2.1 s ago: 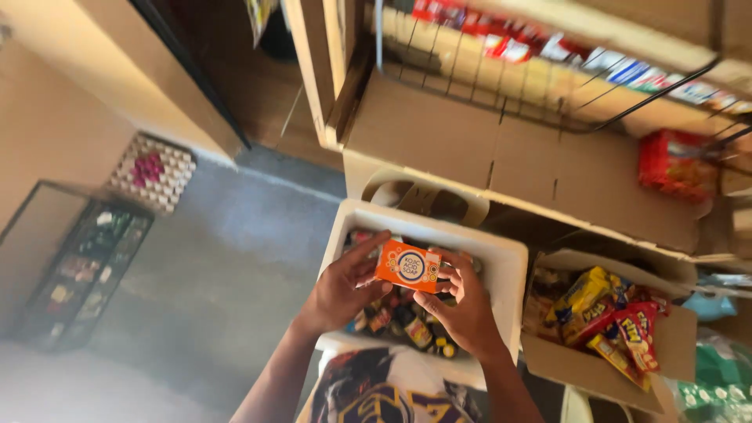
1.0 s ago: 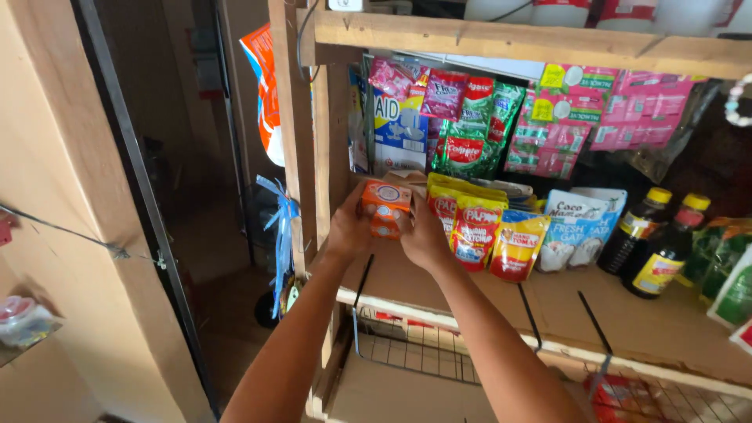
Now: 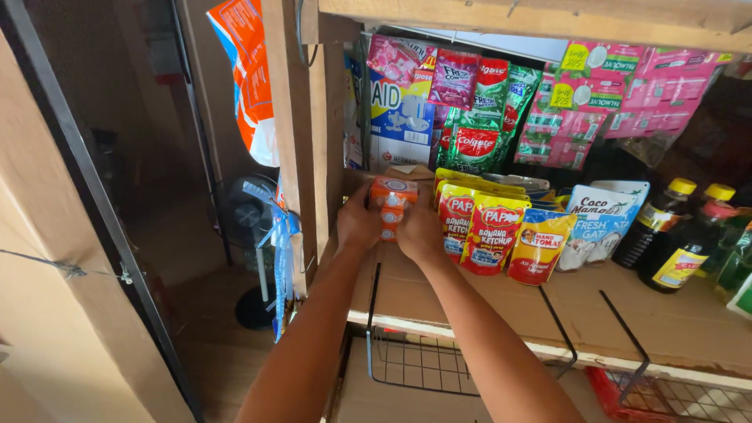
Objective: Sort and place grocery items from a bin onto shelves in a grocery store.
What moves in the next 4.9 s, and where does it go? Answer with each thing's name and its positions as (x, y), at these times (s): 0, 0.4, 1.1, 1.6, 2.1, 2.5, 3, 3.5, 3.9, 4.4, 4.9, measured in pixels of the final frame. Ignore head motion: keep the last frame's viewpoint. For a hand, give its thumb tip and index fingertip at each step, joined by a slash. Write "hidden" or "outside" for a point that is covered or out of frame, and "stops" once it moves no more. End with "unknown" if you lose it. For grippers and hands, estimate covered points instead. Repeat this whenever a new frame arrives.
left hand: (382, 199)/(372, 181) (378, 199)/(361, 186) (428, 364)/(423, 350) outside outside outside outside outside outside outside outside
right hand: (405, 206)/(420, 185) (398, 214)/(417, 184) (461, 366)/(450, 350) outside outside outside outside outside outside outside outside

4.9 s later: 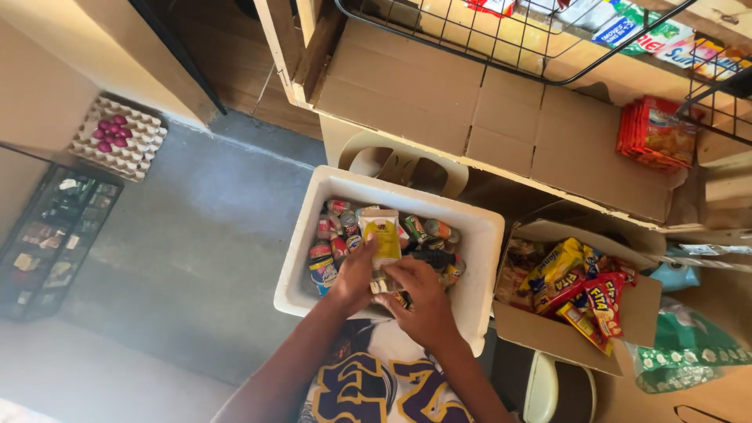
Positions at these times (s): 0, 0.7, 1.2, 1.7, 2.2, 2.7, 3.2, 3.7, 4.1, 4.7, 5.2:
yellow patis pouch: (381, 243) (383, 242) (391, 242) (390, 237) (413, 239) (427, 244) (443, 265) (442, 254) (441, 249) (426, 256) (417, 242)
left hand: (373, 237)/(397, 239) (370, 232)/(394, 234) (372, 220)/(405, 228) (377, 228)/(403, 236) (405, 253)/(396, 211) (409, 261)/(410, 226) (406, 251)/(409, 252) (400, 246)/(406, 254) (398, 249)/(401, 244) (404, 265)/(409, 264) (399, 255)/(405, 241)
right hand: (379, 299)/(388, 266) (389, 291)/(380, 278) (393, 293)/(387, 283) (399, 285)/(401, 277) (413, 276)/(425, 264) (419, 276)/(422, 259) (421, 273)/(422, 259) (462, 251)/(456, 238) (452, 250)/(447, 233) (460, 245)/(446, 238) (429, 262)/(432, 243)

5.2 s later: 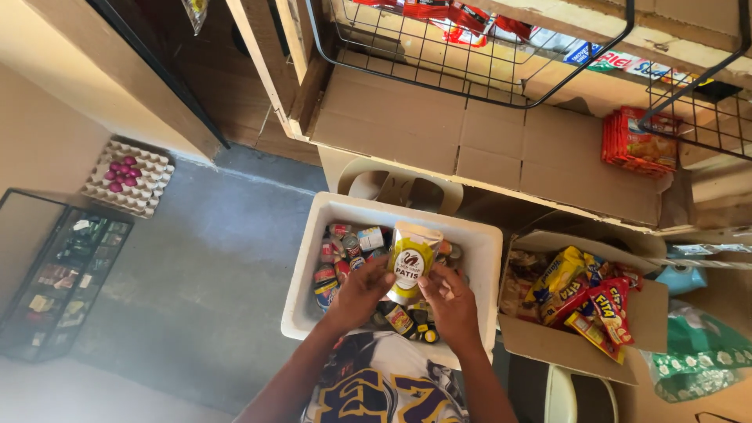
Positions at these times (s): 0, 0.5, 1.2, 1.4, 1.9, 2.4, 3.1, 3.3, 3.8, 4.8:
yellow patis pouch: (410, 263) (429, 242) outside outside outside outside outside outside outside outside
left hand: (393, 277)/(399, 264) (414, 262)/(413, 237) outside outside outside outside outside outside outside outside
right hand: (423, 283)/(425, 265) (432, 275)/(449, 238) outside outside outside outside outside outside outside outside

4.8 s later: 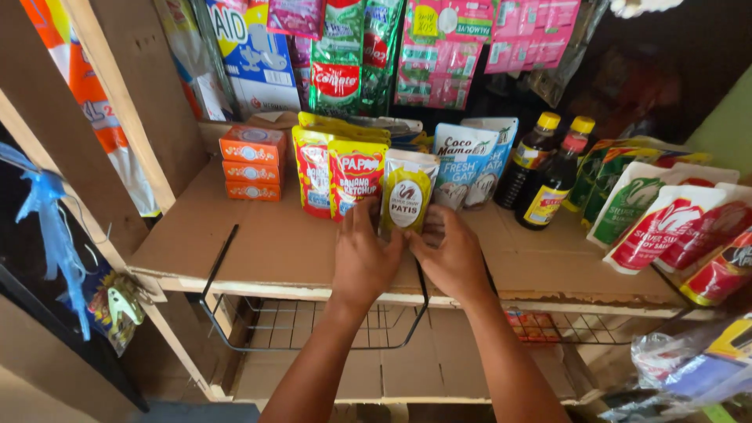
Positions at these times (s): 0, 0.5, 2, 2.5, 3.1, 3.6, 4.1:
left hand: (399, 228)/(376, 200) (384, 280)/(378, 269) outside outside outside outside outside
right hand: (409, 234)/(424, 210) (438, 285)/(445, 276) outside outside outside outside outside

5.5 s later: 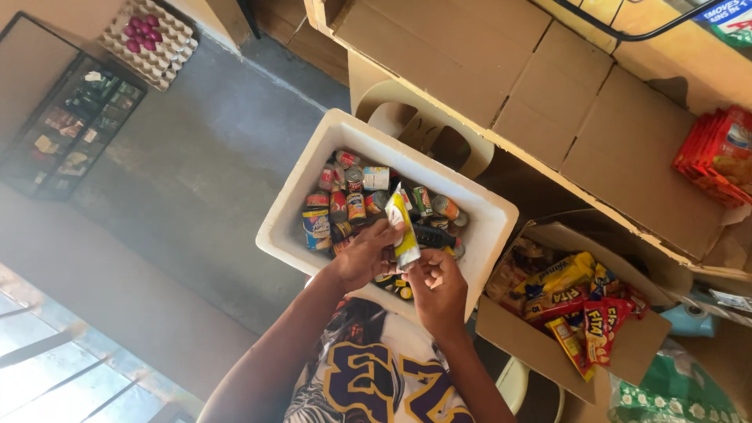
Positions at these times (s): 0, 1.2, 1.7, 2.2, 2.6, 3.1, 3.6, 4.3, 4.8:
yellow patis pouch: (402, 229) (394, 239) (414, 233) (418, 242) (425, 247) (441, 235) outside hidden hidden
left hand: (399, 226)/(408, 227) (401, 250)/(416, 242) (411, 246)/(421, 236) (403, 232)/(402, 250) (411, 234)/(416, 229) (423, 239)/(419, 223) (684, 110)/(677, 38) unknown
right hand: (409, 267)/(414, 258) (397, 281)/(402, 268) (399, 282)/(404, 279) (432, 256)/(434, 251) (443, 259)/(445, 253) (448, 251)/(453, 248) (676, 182)/outside unknown

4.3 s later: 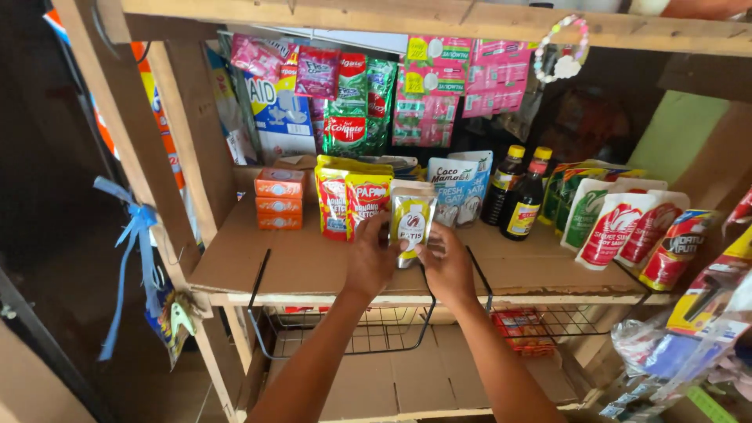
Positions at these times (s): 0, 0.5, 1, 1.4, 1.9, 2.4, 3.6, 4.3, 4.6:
yellow patis pouch: (411, 226) (411, 223) (413, 228) (412, 233) (405, 239) hidden hidden hidden hidden
left hand: (404, 242)/(392, 216) (408, 257)/(389, 223) (411, 261)/(390, 229) (410, 262)/(391, 232) (406, 266)/(380, 241) (392, 329)/(380, 317) outside outside outside
right hand: (417, 247)/(427, 223) (410, 257)/(427, 222) (413, 261)/(431, 226) (411, 263)/(427, 229) (410, 272)/(433, 240) (479, 360)/(491, 356) outside outside outside

